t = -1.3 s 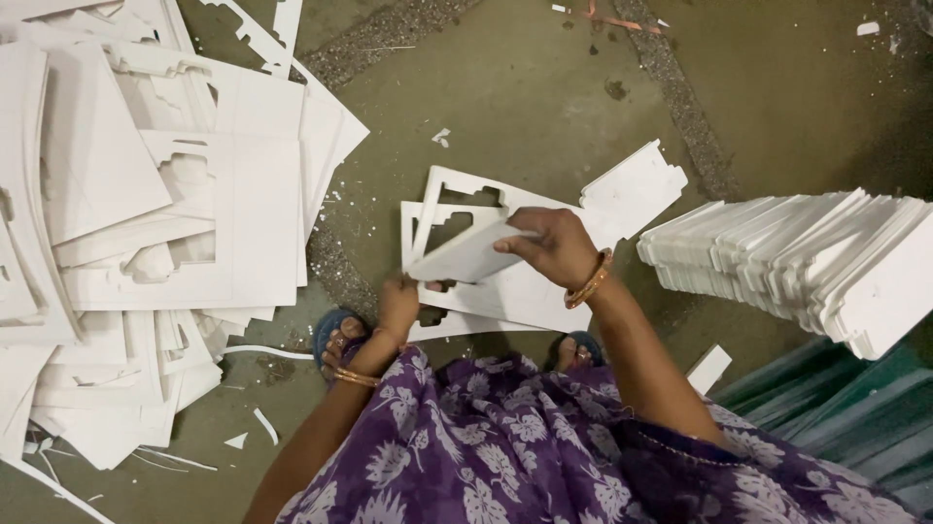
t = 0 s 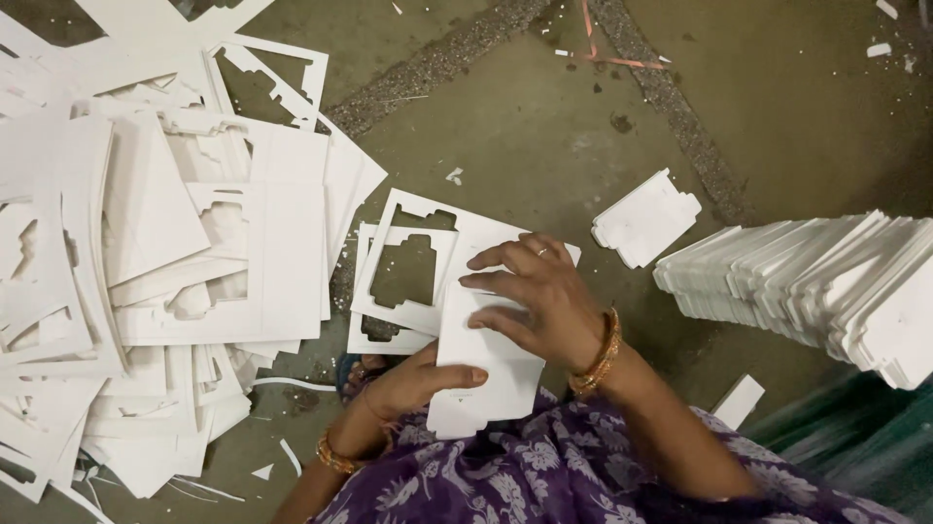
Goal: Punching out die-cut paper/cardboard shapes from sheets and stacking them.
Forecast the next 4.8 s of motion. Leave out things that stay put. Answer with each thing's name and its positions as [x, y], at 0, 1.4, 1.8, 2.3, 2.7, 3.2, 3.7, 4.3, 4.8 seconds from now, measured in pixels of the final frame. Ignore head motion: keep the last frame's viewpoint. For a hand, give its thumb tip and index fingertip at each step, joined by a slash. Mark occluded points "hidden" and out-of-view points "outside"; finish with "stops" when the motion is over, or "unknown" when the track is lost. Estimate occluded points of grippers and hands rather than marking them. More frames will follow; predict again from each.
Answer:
small stack of white die-cut cards: [485, 335] [471, 276] [475, 269] [475, 269] [475, 269] [475, 269] [475, 269] [475, 269] [464, 292]
single white die-cut card: hidden [505, 298] [499, 312] [509, 354] [508, 361] [510, 349] [441, 248] [466, 253] [459, 287]
left hand: [479, 373]/[494, 356] [460, 297]/[448, 274] [490, 285]/[484, 265] [487, 323]/[489, 314] [482, 320]/[483, 316] [483, 313]/[480, 307] [457, 331]/[465, 317] [452, 303]/[445, 297] [445, 262]/[420, 245]
right hand: [475, 326]/[468, 287] [516, 250]/[517, 251] [511, 261]/[504, 264] [517, 301]/[511, 306] [510, 298]/[505, 305] [506, 299]/[508, 304] [497, 325]/[506, 332] [489, 328]/[519, 310] [512, 286]/[538, 258]

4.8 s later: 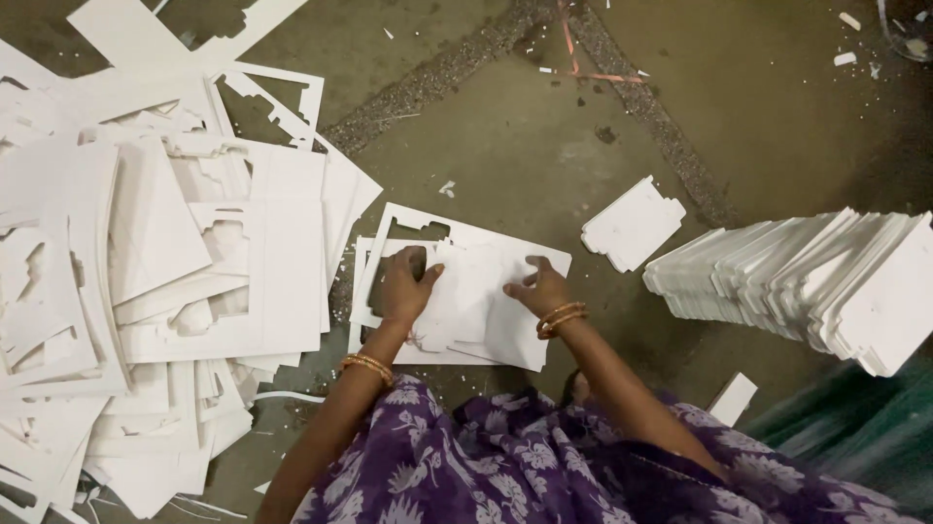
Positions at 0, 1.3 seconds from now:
small stack of white die-cut cards: [459, 295] [468, 243]
left hand: [440, 267]/[415, 251] [454, 270]/[413, 228]
right hand: [507, 289]/[531, 260] [494, 252]/[493, 240]

